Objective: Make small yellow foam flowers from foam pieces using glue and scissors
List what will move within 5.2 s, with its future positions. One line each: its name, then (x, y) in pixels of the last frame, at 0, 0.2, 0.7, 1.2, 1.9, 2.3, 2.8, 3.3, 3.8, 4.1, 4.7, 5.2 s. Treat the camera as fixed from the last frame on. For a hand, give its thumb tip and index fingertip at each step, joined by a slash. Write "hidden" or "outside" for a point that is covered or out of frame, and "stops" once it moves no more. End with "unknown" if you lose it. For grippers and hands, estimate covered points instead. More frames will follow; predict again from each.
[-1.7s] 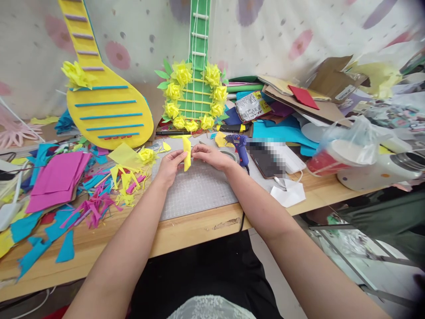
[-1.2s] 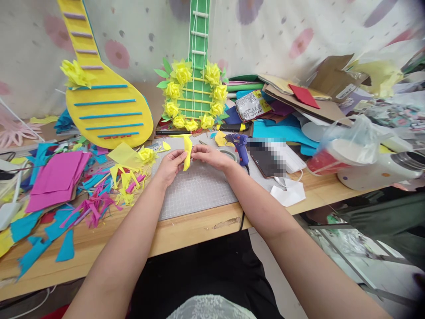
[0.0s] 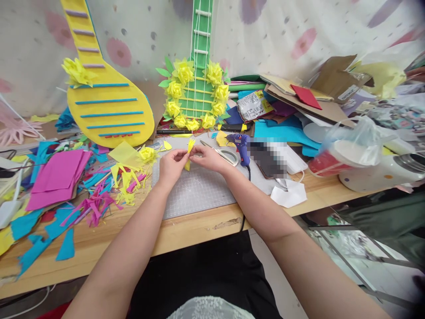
small spool of yellow thread: hidden hidden hidden hidden hidden hidden (198, 156) (201, 151) stops
right hand: (190, 157)/(190, 158) (188, 158)/(189, 155) (195, 151)/(193, 151) (194, 152)/(192, 155) (192, 156)/(189, 157) (190, 157)/(190, 159) (189, 159)/(186, 158) (198, 152)/(192, 150) (200, 152)/(192, 150) (200, 152)/(192, 151) (203, 149)/(193, 148) (203, 149)/(193, 148)

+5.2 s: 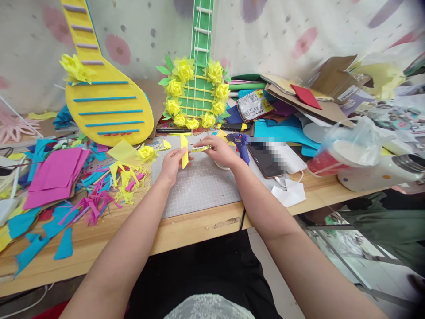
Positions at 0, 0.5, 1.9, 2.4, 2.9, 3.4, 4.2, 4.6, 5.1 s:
right hand: (203, 148)/(193, 147) (203, 148)/(193, 148) (194, 151)/(195, 156) (187, 153)/(190, 155) (187, 153)/(188, 155) (185, 153)/(187, 154) (191, 149)/(191, 153) stops

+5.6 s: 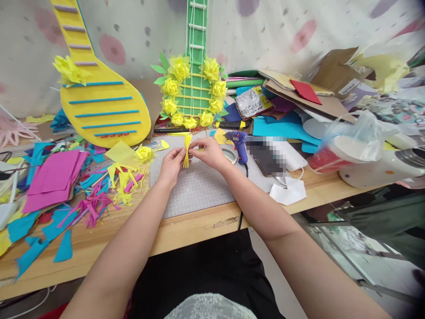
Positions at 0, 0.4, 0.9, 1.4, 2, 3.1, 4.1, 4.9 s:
folded yellow foam piece: (187, 150) (186, 151) (185, 152) (184, 151) (182, 149) (188, 149) (182, 153) (166, 141)
white-handled scissors: (227, 153) (227, 153) (227, 153) (227, 153) (227, 153) (227, 153) (227, 153) (210, 149)
left hand: (188, 147)/(187, 150) (186, 146)/(190, 153) (187, 147)/(189, 152) (186, 147)/(189, 150) (185, 158)/(186, 159) (190, 155)/(191, 149) (181, 152)/(184, 161) (170, 146)/(174, 145)
right hand: (190, 150)/(188, 151) (187, 150)/(188, 153) (187, 150)/(188, 155) (189, 148)/(190, 151) (186, 151)/(189, 147) (190, 154)/(189, 155) (188, 153)/(187, 153) (214, 159)/(217, 148)

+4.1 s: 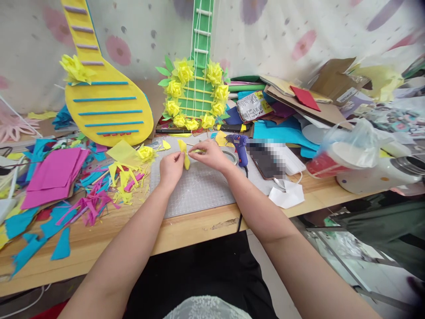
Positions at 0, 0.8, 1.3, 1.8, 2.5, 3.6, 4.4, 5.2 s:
folded yellow foam piece: (185, 153) (169, 141) (168, 144) (168, 144) (168, 144) (171, 147) (175, 146) (175, 146)
white-handled scissors: (228, 155) (211, 151) (213, 156) (187, 147) (198, 141) (208, 163) (213, 165) (209, 159)
left hand: (183, 153)/(185, 162) (172, 146)/(175, 146) (167, 146)/(173, 145) (176, 149)/(178, 146) (185, 156)/(183, 154) (171, 144)/(175, 143) (173, 146)/(174, 145) (175, 146)/(180, 146)
right hand: (190, 154)/(189, 154) (215, 160)/(218, 150) (217, 160)/(220, 158) (185, 159)/(193, 148) (193, 154)/(202, 145) (207, 173)/(215, 164) (212, 175)/(219, 166) (207, 168)/(215, 162)

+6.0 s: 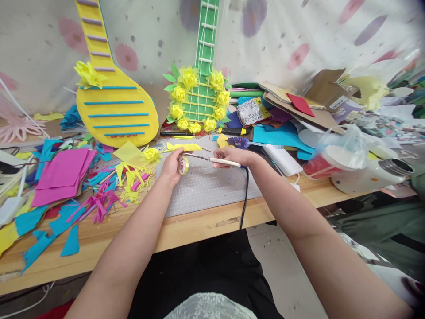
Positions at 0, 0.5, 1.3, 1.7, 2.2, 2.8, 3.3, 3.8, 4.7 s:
folded yellow foam piece: (184, 147) (184, 147) (194, 151) (193, 152) (192, 152) (181, 149) (185, 150) stops
white-handled scissors: (214, 159) (211, 164) (224, 162) stops
left hand: (183, 147)/(187, 148) (183, 147)/(182, 152) (193, 153)/(193, 155) (192, 152)/(191, 156) (191, 152)/(189, 158) (184, 150)/(183, 157) (188, 153)/(184, 160) stops
right hand: (212, 168)/(220, 163) (212, 163)/(215, 158) (196, 153)/(201, 147) (194, 155)/(199, 149) (193, 156)/(196, 150) (192, 159)/(192, 151) (191, 159)/(193, 152) (190, 160)/(196, 153) (191, 162)/(193, 157)

